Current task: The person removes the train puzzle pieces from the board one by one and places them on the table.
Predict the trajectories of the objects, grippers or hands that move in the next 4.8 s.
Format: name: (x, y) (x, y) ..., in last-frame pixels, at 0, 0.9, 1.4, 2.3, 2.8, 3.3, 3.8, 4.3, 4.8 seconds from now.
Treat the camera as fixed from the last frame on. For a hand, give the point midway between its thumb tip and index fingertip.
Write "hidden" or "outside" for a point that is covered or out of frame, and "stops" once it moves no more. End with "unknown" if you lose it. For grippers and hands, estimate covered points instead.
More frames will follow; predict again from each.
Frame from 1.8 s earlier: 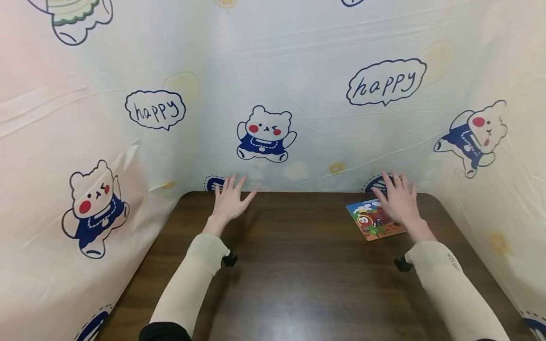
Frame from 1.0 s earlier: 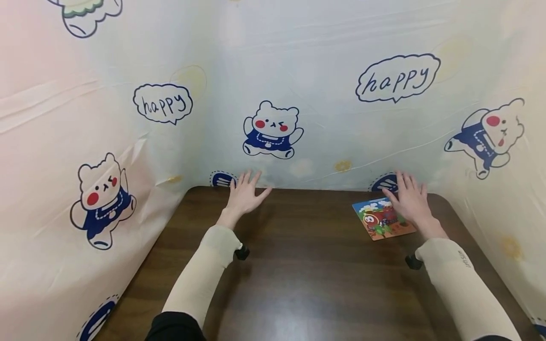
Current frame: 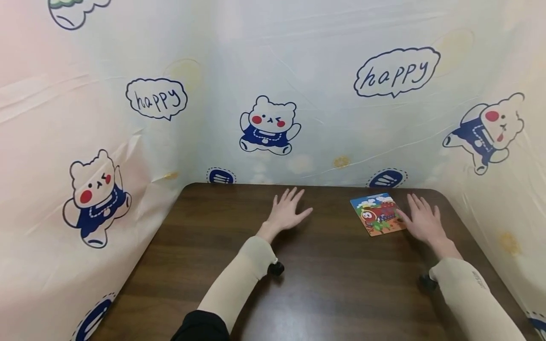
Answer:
colorful train puzzle board: (380, 215) (380, 215) (377, 213) (347, 214) (326, 213) (309, 215) (294, 216) (283, 216) (280, 216)
right hand: (396, 202) (389, 216) (384, 217) (355, 222) (334, 222) (317, 224) (304, 226) (291, 227) (294, 217)

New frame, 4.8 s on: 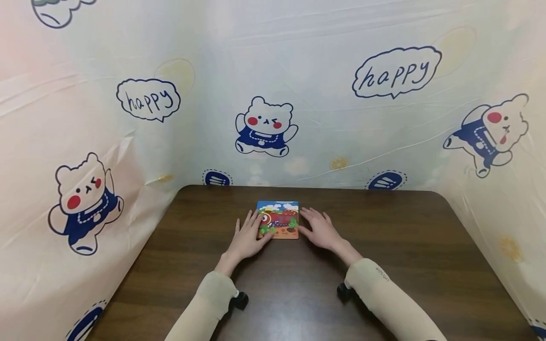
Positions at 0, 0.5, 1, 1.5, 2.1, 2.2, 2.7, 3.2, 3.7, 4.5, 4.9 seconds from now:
left hand: (261, 223) (270, 217) stops
right hand: (291, 220) (290, 213) (286, 214) (283, 214) (283, 206) (284, 206) (286, 202) (288, 201) (287, 202) (284, 208) (284, 207)

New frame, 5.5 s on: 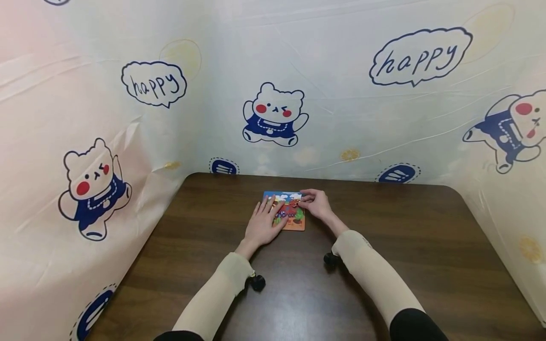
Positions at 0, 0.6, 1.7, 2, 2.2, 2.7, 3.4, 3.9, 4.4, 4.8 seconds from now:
white and red puzzle piece: (295, 199) (299, 200) (343, 203) (355, 204) (362, 206) (370, 208) stops
right hand: (292, 197) (296, 197) (342, 201) (353, 202) (360, 203) (367, 206) (367, 207) (365, 207) (354, 199) (330, 195)

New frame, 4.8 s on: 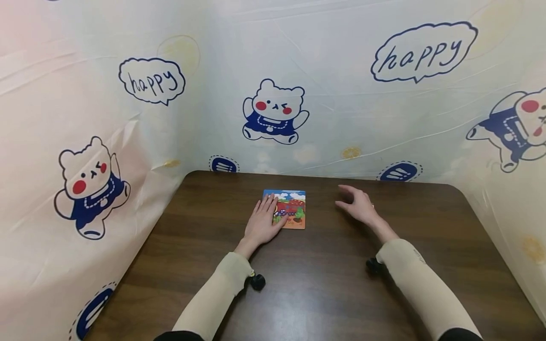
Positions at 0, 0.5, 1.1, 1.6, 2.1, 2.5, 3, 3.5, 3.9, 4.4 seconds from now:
right hand: (331, 194) (301, 196) (287, 197) (287, 196) (288, 195) (287, 196) (285, 197) stops

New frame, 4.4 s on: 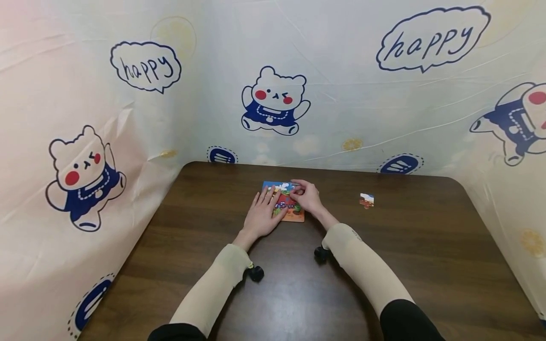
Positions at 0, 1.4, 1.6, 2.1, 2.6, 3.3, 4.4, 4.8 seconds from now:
blue and white puzzle piece: (288, 189) (307, 190) (315, 192) (335, 194) (342, 194) (344, 196) stops
right hand: (282, 188) (303, 190) (313, 191) (333, 193) (340, 194) (343, 197) (344, 197) (335, 192)

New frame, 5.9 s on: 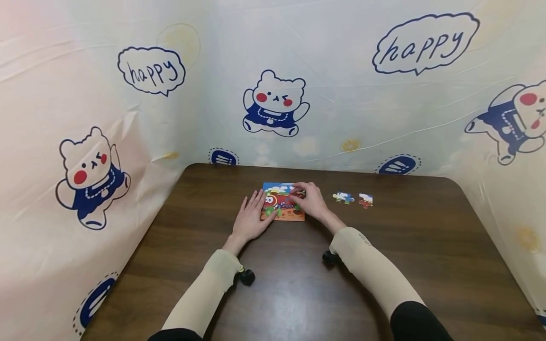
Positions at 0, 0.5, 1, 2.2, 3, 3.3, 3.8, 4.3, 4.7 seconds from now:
blue, white and yellow puzzle piece: (273, 190) (273, 190) (273, 190) (273, 190) (272, 189) (273, 189) (274, 189) (280, 189) (295, 190)
right hand: (283, 191) (274, 191) (276, 191) (273, 191) (270, 189) (270, 188) (271, 187) (276, 187) (293, 187)

